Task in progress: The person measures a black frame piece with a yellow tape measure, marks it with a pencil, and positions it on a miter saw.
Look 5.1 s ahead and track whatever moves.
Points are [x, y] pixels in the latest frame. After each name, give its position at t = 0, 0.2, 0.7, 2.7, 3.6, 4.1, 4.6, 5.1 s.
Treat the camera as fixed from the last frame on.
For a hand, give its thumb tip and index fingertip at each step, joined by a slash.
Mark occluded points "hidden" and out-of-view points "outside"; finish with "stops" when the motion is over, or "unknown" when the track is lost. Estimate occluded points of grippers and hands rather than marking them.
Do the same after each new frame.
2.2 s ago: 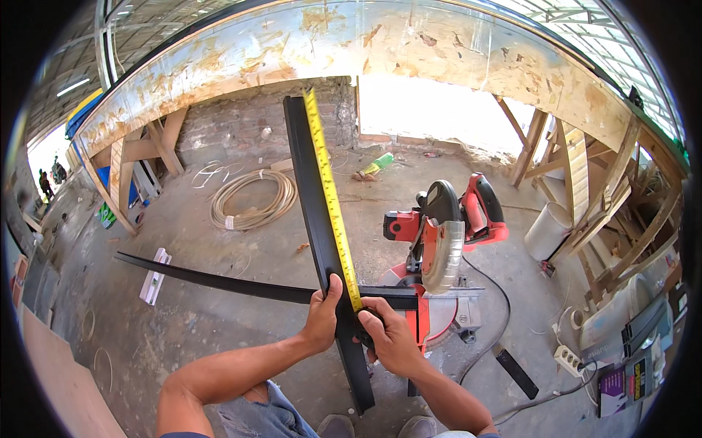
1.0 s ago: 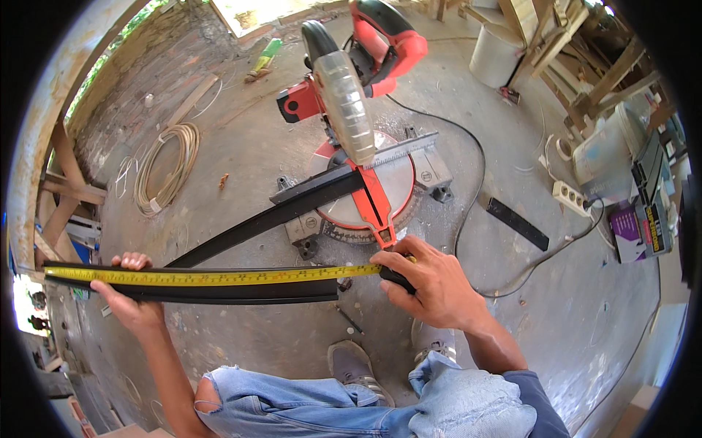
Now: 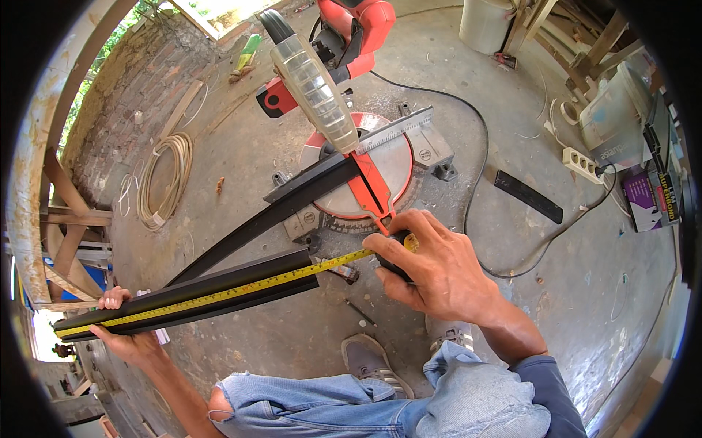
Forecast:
short black frame piece: [192, 299] [191, 299] [191, 297] hidden [681, 199] [671, 152] [663, 144] [662, 143]
yellow tape measure: [400, 251] [400, 251] [399, 250] hidden [376, 294] stops
right hand: [389, 274]/[370, 241] [389, 273]/[371, 242] [388, 271]/[372, 240] [336, 308]/[328, 268] [667, 202]/[670, 207] [667, 139]/[673, 162] [660, 130]/[666, 147] [659, 126]/[664, 142]

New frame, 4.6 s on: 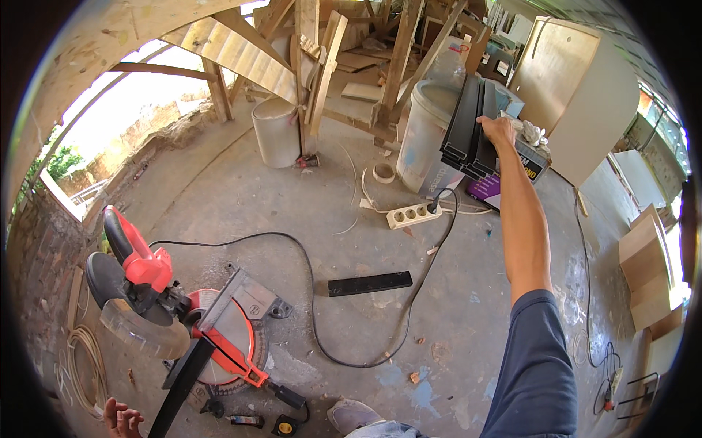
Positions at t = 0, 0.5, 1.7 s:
long black frame piece: [181, 390] [181, 390] [166, 416]
left hand: [117, 413]/[113, 398] [119, 414]/[115, 396] [173, 423]/[155, 408]
right hand: [478, 118]/[492, 126] [476, 114]/[489, 123] [282, 394]/[277, 388]

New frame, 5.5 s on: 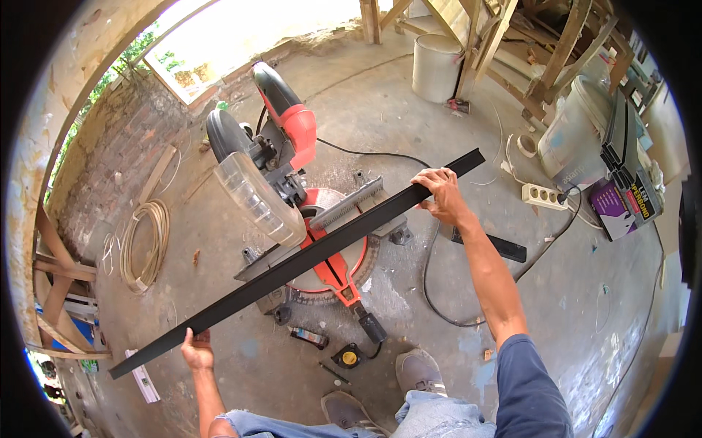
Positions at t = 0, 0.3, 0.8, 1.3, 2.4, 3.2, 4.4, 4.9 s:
long black frame piece: [304, 261] [311, 250] [316, 243] stops
yellow tape measure: [348, 357] [348, 357] [348, 357] [348, 357] [250, 316] [237, 311] [231, 310] [228, 309]
left hand: [186, 328]/[189, 324] [212, 314]/[217, 308] [222, 309]/[233, 308] [261, 326]/[265, 329] [260, 320]/[259, 317] [243, 309]/[241, 308] [240, 306]/[237, 307] [237, 305]/[235, 304]
right hand: [419, 206]/[414, 182] [432, 186]/[424, 163] [435, 179]/[427, 156] [369, 344]/[354, 329] [419, 224]/[418, 224] [435, 174]/[432, 186] [350, 311]/[353, 307] [391, 215]/[398, 221]

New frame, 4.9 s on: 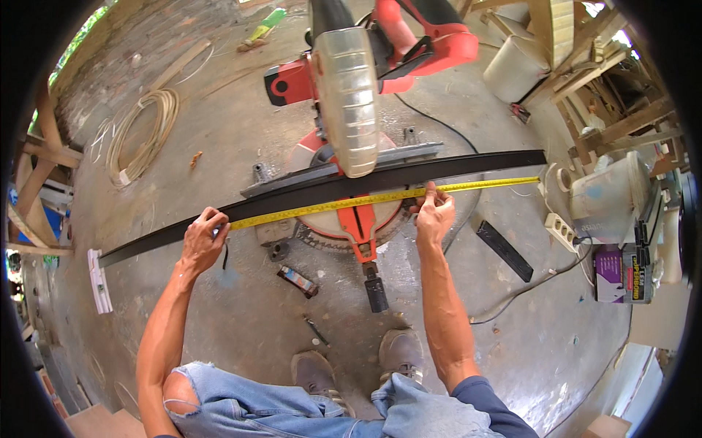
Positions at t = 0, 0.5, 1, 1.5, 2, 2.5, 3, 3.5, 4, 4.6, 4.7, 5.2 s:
yellow tape measure: [217, 229] [222, 231] [223, 232] [231, 228] [238, 224] [243, 224] stops
dark pencil: [316, 330] [316, 330] [316, 330] [316, 330] [316, 330] [312, 323] [359, 240] [333, 182] stops
left hand: [228, 226]/[225, 225] [231, 227]/[228, 226] [228, 228]/[225, 227] [240, 226]/[238, 224] [244, 223]/[241, 221] [251, 220]/[246, 217] stops
right hand: [428, 184]/[431, 192] [464, 183]/[463, 191] [464, 167]/[458, 173] [458, 167]/[452, 172] [451, 188]/[446, 191] [322, 341]/[326, 329] [337, 255]/[336, 252] [322, 191]/[322, 190] [323, 194]/[322, 196] stops

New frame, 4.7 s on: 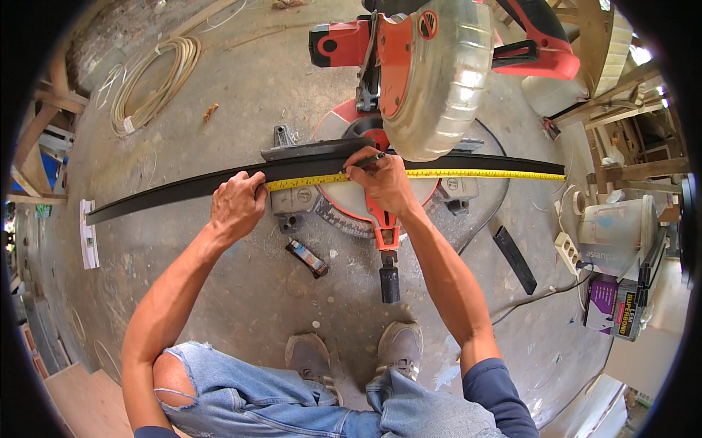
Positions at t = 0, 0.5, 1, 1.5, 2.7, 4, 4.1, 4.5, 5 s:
long black frame piece: [322, 166] [322, 166] [322, 166] [322, 166] [322, 166] [370, 161] [369, 162] [374, 161] [396, 162]
yellow tape measure: [257, 189] [257, 190] [256, 190] [260, 199] [247, 306] [242, 303] stops
dark pencil: [366, 161] [367, 161] [366, 161] [402, 169] [323, 311] stops
left hand: [265, 187]/[260, 183] [264, 187]/[260, 183] [264, 187]/[260, 183] [272, 199]/[270, 194] [259, 307]/[253, 294] [187, 188]/[188, 183] [187, 189]/[188, 184] [183, 189]/[187, 185] [254, 313]/[238, 283]
right hand: [351, 170]/[348, 172] [351, 169]/[349, 171] [350, 169]/[348, 171] [391, 169]/[387, 165] [402, 243]/[407, 245] [502, 162]/[494, 165] [501, 161]/[493, 164] [499, 161]/[491, 164] [460, 227]/[459, 220]

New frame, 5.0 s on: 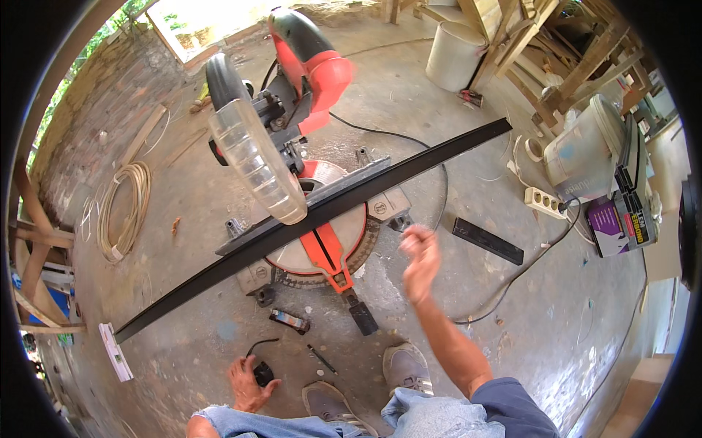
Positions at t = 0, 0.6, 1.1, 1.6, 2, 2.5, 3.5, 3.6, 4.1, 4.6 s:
yellow tape measure: [262, 373] [281, 331] [219, 290] [237, 279] [219, 287] [221, 290] [223, 284] stops
left hand: [273, 379]/[250, 357] [292, 351]/[288, 316] [230, 287]/[230, 283] [246, 272]/[245, 269] [226, 283]/[224, 282] [228, 285]/[227, 283] [231, 278]/[228, 275] stops
right hand: [408, 241]/[407, 235] [294, 337]/[297, 322] [484, 176]/[480, 178] [442, 168]/[434, 180] [464, 153]/[456, 162] stops

